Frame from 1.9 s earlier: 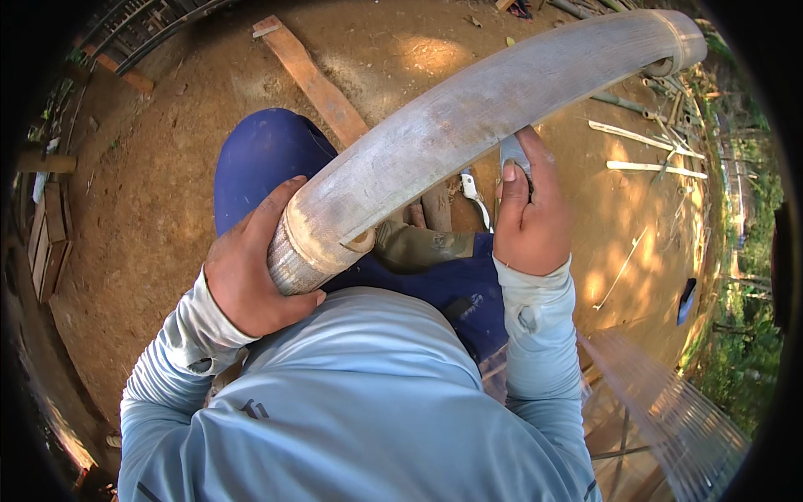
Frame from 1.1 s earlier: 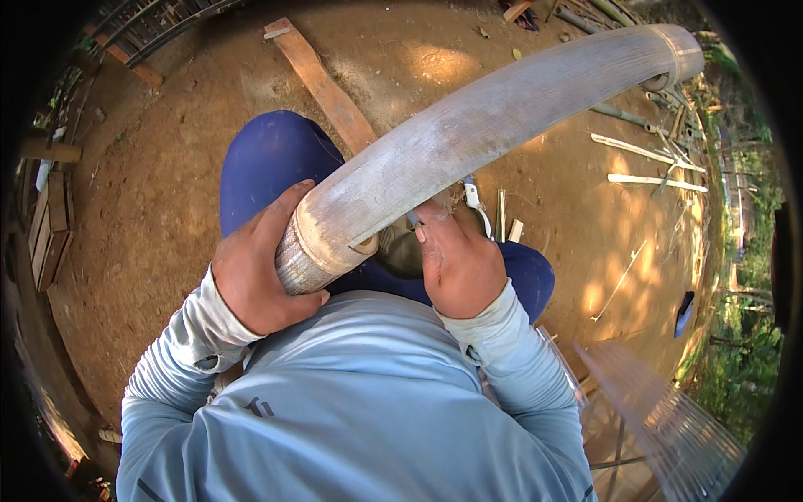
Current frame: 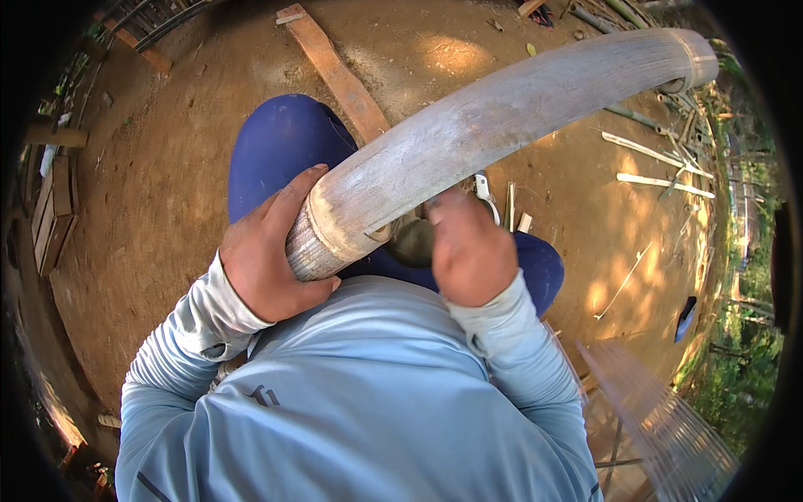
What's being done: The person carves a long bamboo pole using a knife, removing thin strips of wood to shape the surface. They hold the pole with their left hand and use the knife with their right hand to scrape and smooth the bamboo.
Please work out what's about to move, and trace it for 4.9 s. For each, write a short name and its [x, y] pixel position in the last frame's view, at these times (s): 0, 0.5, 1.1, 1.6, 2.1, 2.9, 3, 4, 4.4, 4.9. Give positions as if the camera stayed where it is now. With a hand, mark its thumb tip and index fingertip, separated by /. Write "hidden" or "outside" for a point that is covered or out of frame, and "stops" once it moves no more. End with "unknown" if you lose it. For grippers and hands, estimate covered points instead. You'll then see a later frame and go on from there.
slotted bamboo pole: [449, 138] [446, 138] [447, 140] [447, 139] [443, 134] [436, 131] stops
small carving knife: [429, 208] [475, 183] [424, 215] [419, 219] [416, 223] [473, 171] [471, 174] [440, 192] [507, 153] [496, 162]
right hand: [439, 224]/[430, 186] [475, 194]/[471, 150] [436, 231]/[418, 190] [428, 234]/[408, 197] [431, 237]/[412, 196] [490, 189]/[482, 146] [488, 193]/[479, 149] [482, 193]/[467, 153] [515, 170]/[506, 129] [504, 176]/[503, 129]

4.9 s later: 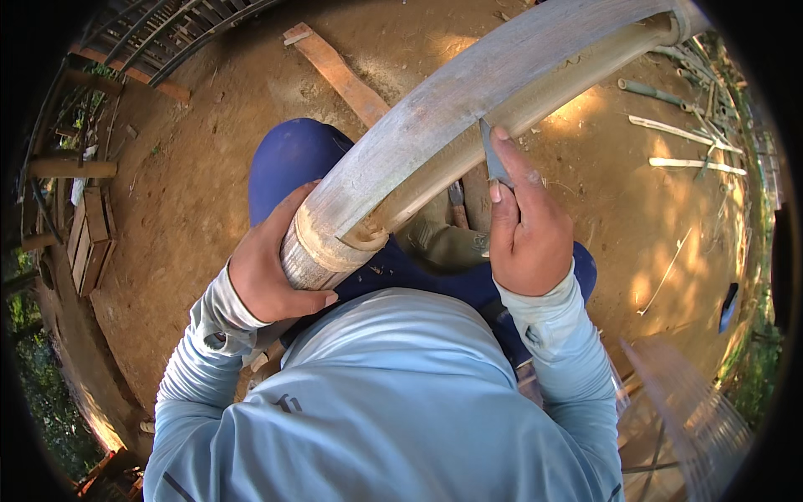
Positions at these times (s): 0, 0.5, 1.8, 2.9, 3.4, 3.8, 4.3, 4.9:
slotted bamboo pole: [437, 133] [433, 138] [435, 136] [432, 137] [430, 145] [426, 133] [423, 128] [415, 109]
small carving knife: [497, 166] [549, 124] [427, 209] [432, 200] [433, 198] [414, 226] [480, 230] [440, 244]
left hand: [326, 296]/[318, 183] [327, 296]/[323, 181] [330, 293]/[324, 183] [328, 293]/[321, 182] [331, 294]/[324, 185] [320, 296]/[321, 184] [308, 294]/[329, 182] [279, 278]/[332, 184]
right hand: [507, 179]/[499, 129] [531, 155]/[520, 105] [441, 232]/[409, 187] [429, 230]/[403, 186] [426, 232]/[398, 188] [422, 245]/[402, 195] [477, 246]/[486, 200] [435, 260]/[444, 240]

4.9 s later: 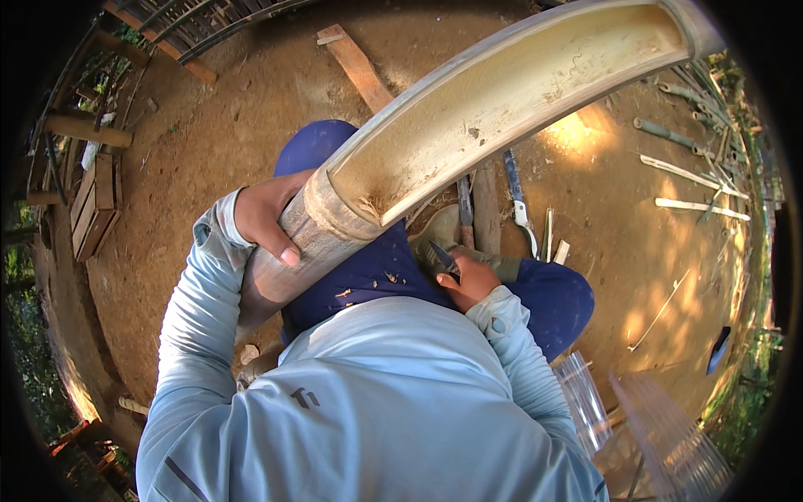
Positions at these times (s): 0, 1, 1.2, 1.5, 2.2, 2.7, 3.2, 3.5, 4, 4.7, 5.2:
slotted bamboo pole: [445, 125] [456, 124] [461, 131] [458, 144] [460, 142] [452, 154] [461, 172] [453, 176] [448, 182] [436, 177] [436, 167]
small carving knife: [445, 260] [446, 259] [448, 259] [449, 258] [454, 258] [486, 279] [449, 297] [442, 283] [432, 275] [455, 274] [487, 242]
left hand: [293, 269]/[354, 186] [288, 266]/[352, 188] [312, 284]/[356, 191] [336, 290]/[342, 172] [365, 248]/[428, 190] [355, 285]/[360, 159] [362, 298]/[361, 181] [364, 304]/[365, 181] [364, 299]/[363, 180] [363, 297]/[359, 181] [356, 302]/[366, 179]
right hand: [439, 274]/[450, 256] [436, 273]/[446, 253] [436, 273]/[448, 252] [438, 273]/[447, 251] [449, 270]/[451, 248] [488, 306]/[480, 261] [462, 324]/[454, 285] [459, 308]/[450, 276] [449, 289]/[438, 268] [453, 293]/[454, 267] [457, 250]/[454, 246]

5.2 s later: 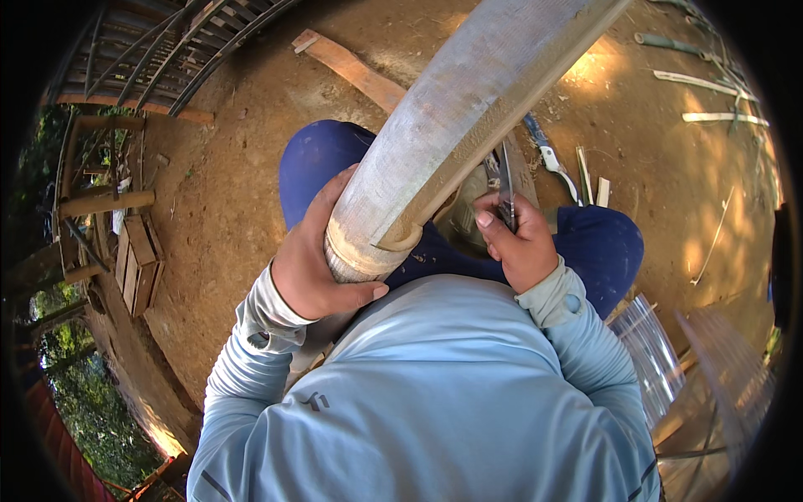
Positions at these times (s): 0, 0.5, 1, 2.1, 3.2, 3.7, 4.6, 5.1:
slotted bamboo pole: [424, 136] [408, 122] [399, 118] [404, 117] hidden hidden [397, 123] [396, 121]
small carving knife: [507, 198] [504, 200] [497, 201] [445, 155] [468, 130] [464, 148] [462, 147] [429, 185]
left hand: [379, 292]/[359, 170] [343, 283]/[361, 169] [320, 270]/[358, 172] [320, 269]/[363, 173] unknown
right hand: [477, 214]/[475, 211] [494, 208]/[477, 204] [497, 207]/[481, 211] [463, 155]/[475, 152] [458, 162]/[474, 159] [471, 156]/[490, 155] [446, 179]/[470, 183] [438, 187]/[464, 192]

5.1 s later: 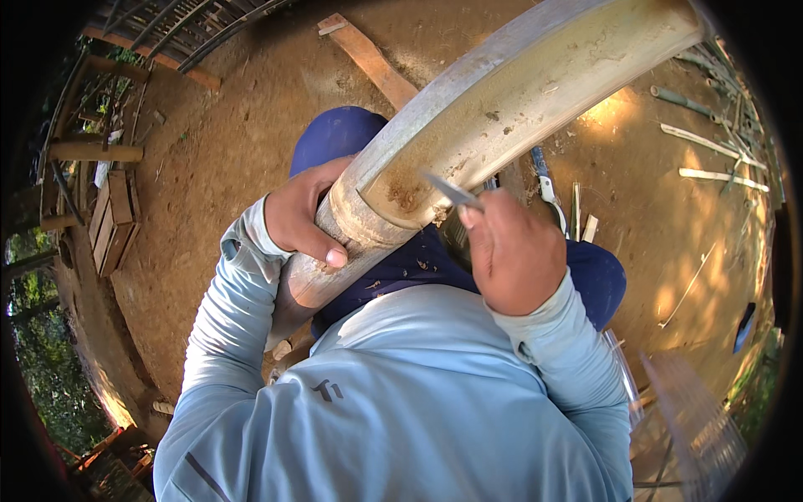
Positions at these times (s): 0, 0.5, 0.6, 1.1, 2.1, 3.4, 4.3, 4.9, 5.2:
slotted bamboo pole: [442, 129] [442, 126] [438, 130] [437, 126] [436, 131] [443, 146] [447, 148] stops
small carving knife: [462, 200] [440, 215] [480, 184] [490, 177] [492, 172] [514, 164] [470, 207] [457, 216] [464, 209]
left hand: [347, 269]/[394, 167] [345, 269]/[392, 169] [344, 271]/[392, 172] [332, 254]/[389, 168] [346, 262]/[389, 169] [363, 277]/[385, 165] unknown
right hand: [472, 204]/[494, 214] [449, 222]/[470, 224] [467, 206]/[486, 209] [496, 193]/[502, 188] [492, 194]/[502, 195] [497, 191]/[510, 193] [469, 224]/[483, 220] [466, 224]/[477, 222] [467, 223]/[483, 219]

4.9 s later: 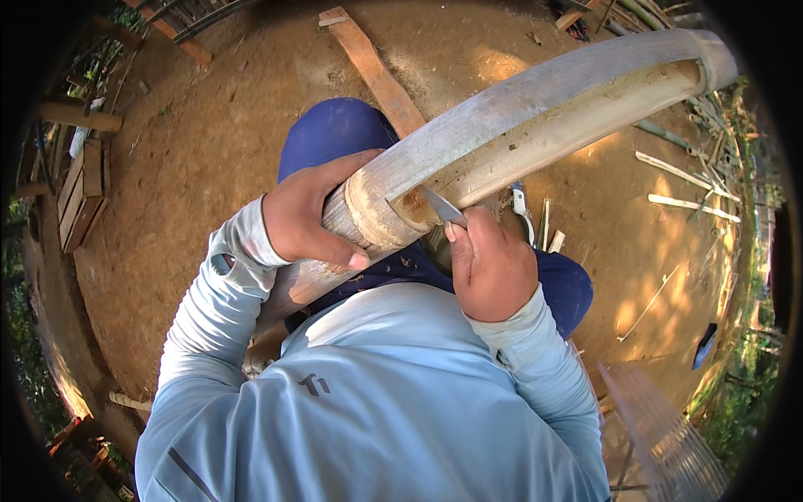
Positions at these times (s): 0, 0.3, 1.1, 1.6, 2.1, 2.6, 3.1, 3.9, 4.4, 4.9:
slotted bamboo pole: [454, 151] [454, 150] [455, 149] [449, 142] [458, 127] [462, 104] [470, 81] [556, 57] [558, 57] [531, 72]
small carving knife: [452, 215] [459, 209] [493, 249] [455, 247] [493, 229] [517, 189] [472, 186] [471, 203] [470, 210] [475, 214]
right hand: [461, 222]/[469, 222] [461, 222]/[475, 219] [454, 256]/[470, 215] [440, 243]/[446, 235] [462, 232]/[477, 214] [466, 190]/[528, 129] [427, 201]/[481, 126] [438, 215]/[474, 161] [440, 222]/[473, 173] [446, 225]/[478, 182]

